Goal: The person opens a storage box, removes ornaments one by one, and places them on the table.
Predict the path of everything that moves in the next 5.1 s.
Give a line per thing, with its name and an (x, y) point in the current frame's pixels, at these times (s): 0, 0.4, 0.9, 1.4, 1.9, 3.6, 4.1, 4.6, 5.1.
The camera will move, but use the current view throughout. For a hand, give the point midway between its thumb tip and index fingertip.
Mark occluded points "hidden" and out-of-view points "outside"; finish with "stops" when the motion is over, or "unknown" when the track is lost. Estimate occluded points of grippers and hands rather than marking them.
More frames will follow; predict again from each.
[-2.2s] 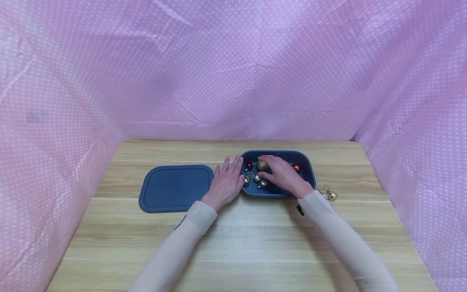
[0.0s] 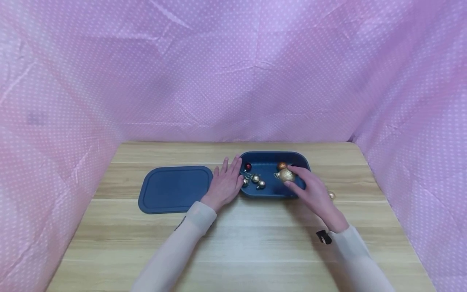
large gold glitter ornament: (286, 175) (303, 179) (324, 182) (339, 187) (346, 188) (344, 193) stops
right hand: (287, 176) (305, 180) (327, 184) (342, 186) (349, 188) (346, 191) (346, 191) (348, 186) (331, 179)

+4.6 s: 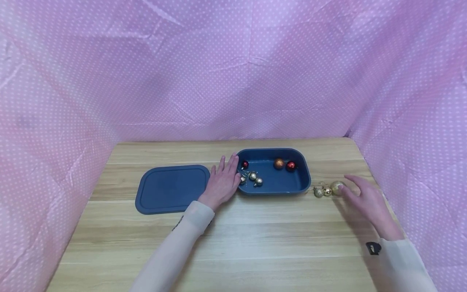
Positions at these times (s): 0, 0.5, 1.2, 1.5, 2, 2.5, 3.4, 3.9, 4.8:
small matte gold ornament: (259, 181) (259, 181) (259, 181) (259, 181) (259, 181) (259, 181) (258, 182) (259, 179) (270, 177)
right hand: (344, 182) (328, 175) (285, 179) (270, 180) (258, 180) (255, 181) (254, 185) (256, 181) (268, 178)

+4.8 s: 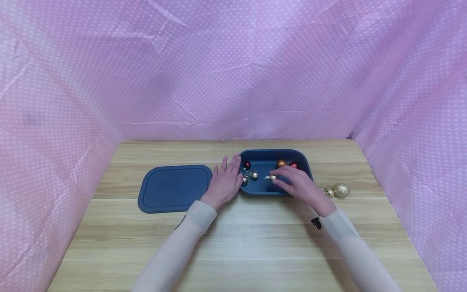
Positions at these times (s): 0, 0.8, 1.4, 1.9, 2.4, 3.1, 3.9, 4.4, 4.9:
small matte gold ornament: (273, 178) (290, 180) (304, 182) (315, 186) (321, 194) (317, 202) (312, 203) stops
right hand: (271, 179) (290, 181) (304, 183) (315, 188) (321, 197) (318, 204) (312, 204) (316, 202) (293, 190)

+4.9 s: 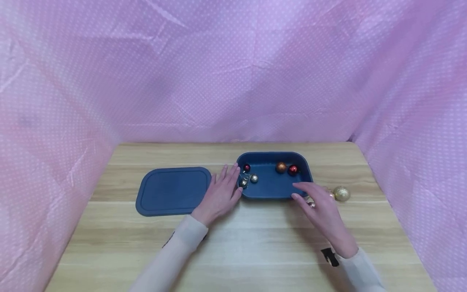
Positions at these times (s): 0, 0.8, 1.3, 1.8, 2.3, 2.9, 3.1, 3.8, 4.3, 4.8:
small matte gold ornament: (254, 178) (254, 178) (254, 178) (254, 178) (254, 178) (254, 178) (255, 176) (263, 174) (270, 175) (282, 177)
right hand: (293, 193) (258, 179) (252, 174) (250, 174) (251, 177) (251, 179) (252, 177) (261, 176) (269, 177) (282, 178)

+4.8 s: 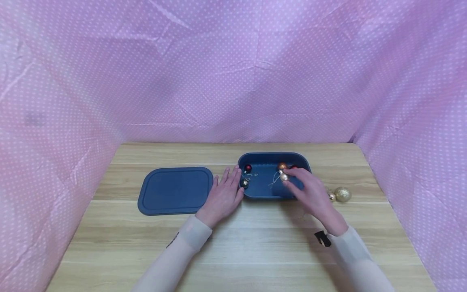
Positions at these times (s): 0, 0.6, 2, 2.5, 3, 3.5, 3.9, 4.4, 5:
small matte gold ornament: (284, 178) (296, 182) (327, 196) (331, 201) (330, 205) (326, 208) stops
right hand: (284, 179) (297, 183) (328, 199) (332, 203) (332, 208) (329, 210) (327, 210) (327, 211) (331, 204)

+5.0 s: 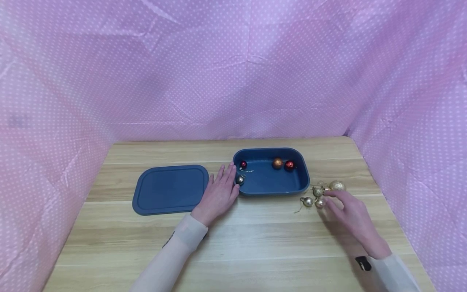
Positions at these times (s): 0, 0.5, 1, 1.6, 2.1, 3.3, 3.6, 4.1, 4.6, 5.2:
small shiny gold ornament: (240, 180) (240, 180) (240, 180) (240, 180) (240, 180) (240, 180) (241, 180) (246, 178) (252, 177) (269, 177)
right hand: (326, 199) (306, 189) (279, 182) (257, 177) (245, 176) (237, 182) (238, 180) (242, 179) (250, 177) (268, 179)

